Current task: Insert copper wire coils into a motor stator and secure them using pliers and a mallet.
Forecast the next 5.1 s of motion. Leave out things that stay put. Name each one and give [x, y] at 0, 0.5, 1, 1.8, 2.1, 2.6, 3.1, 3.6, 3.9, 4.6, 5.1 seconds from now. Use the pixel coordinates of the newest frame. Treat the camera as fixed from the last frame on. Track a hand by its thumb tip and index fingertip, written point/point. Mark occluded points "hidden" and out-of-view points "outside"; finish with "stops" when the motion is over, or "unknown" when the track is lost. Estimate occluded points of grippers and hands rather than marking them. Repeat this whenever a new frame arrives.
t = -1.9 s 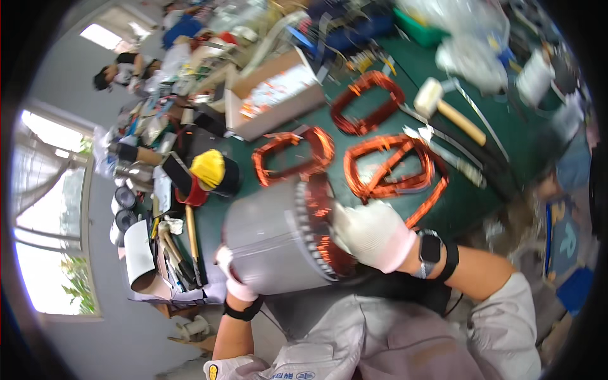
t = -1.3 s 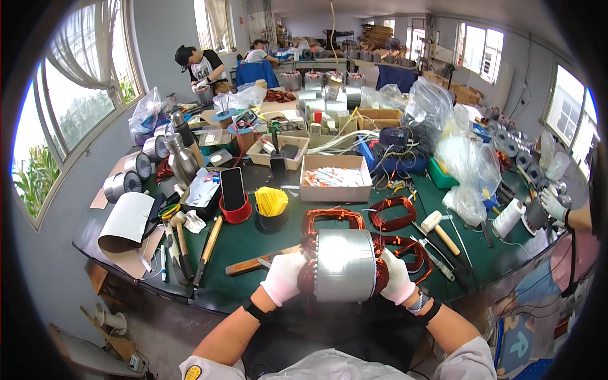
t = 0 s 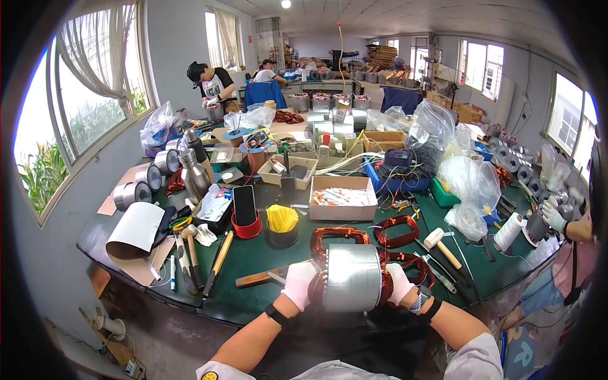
left hand: [325, 276]/[318, 275] [325, 279]/[319, 275] [322, 275]/[322, 267] [320, 271]/[326, 260] [321, 273]/[324, 259] [306, 274]/[305, 274] [314, 280]/[315, 271] [307, 277]/[304, 275] [312, 278]/[318, 270] [279, 271]/[280, 268] [325, 182]/[317, 185]

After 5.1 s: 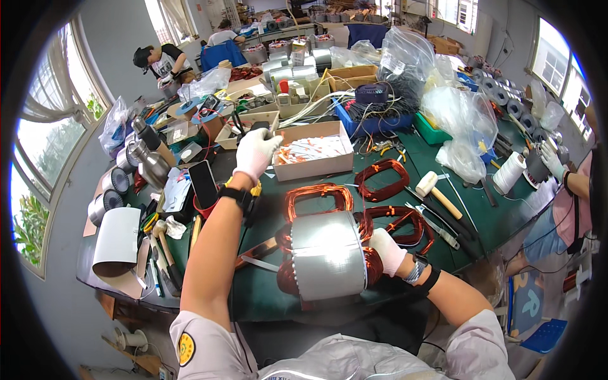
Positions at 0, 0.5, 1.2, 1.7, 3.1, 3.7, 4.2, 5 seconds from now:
silver motor stator with copper windings: [328, 255] [328, 258] [369, 238] [369, 240] [367, 240] [359, 242] [333, 256] [329, 253]
left hand: [280, 139]/[272, 144] [263, 219]/[269, 217] [297, 254]/[299, 244] [299, 253]/[291, 243] [305, 251]/[297, 245] [303, 250]/[298, 243] [292, 255]/[292, 239] [293, 254]/[292, 243]
right hand: [355, 256]/[351, 248] [353, 259]/[348, 251] [406, 256]/[400, 248] [410, 256]/[404, 245] [402, 267]/[394, 248] [408, 278]/[398, 257] [392, 285]/[388, 266] [448, 227]/[450, 221]

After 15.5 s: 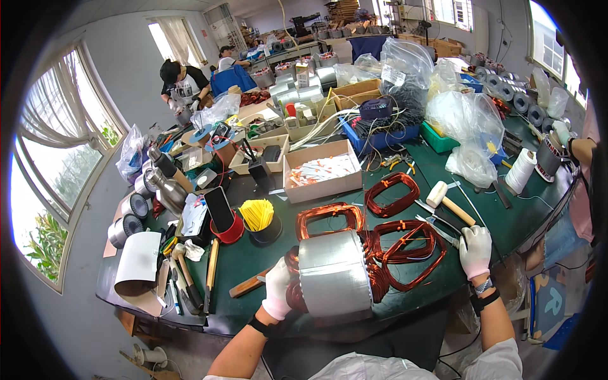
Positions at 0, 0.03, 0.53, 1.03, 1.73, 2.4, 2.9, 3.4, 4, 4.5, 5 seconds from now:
silver motor stator with copper windings: [333, 274] [333, 274] [333, 274] [333, 274] [334, 273] [334, 273] [336, 272] [335, 273] [340, 271] [353, 267] [357, 266]

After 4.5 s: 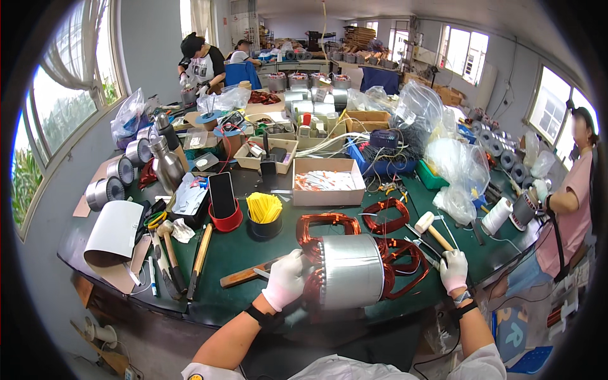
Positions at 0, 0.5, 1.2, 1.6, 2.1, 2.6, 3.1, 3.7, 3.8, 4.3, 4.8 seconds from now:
silver motor stator with copper windings: [351, 272] [355, 270] [351, 271] [348, 271] [345, 271] [338, 273] [336, 273] [348, 270] [349, 270] [345, 271] [343, 272]

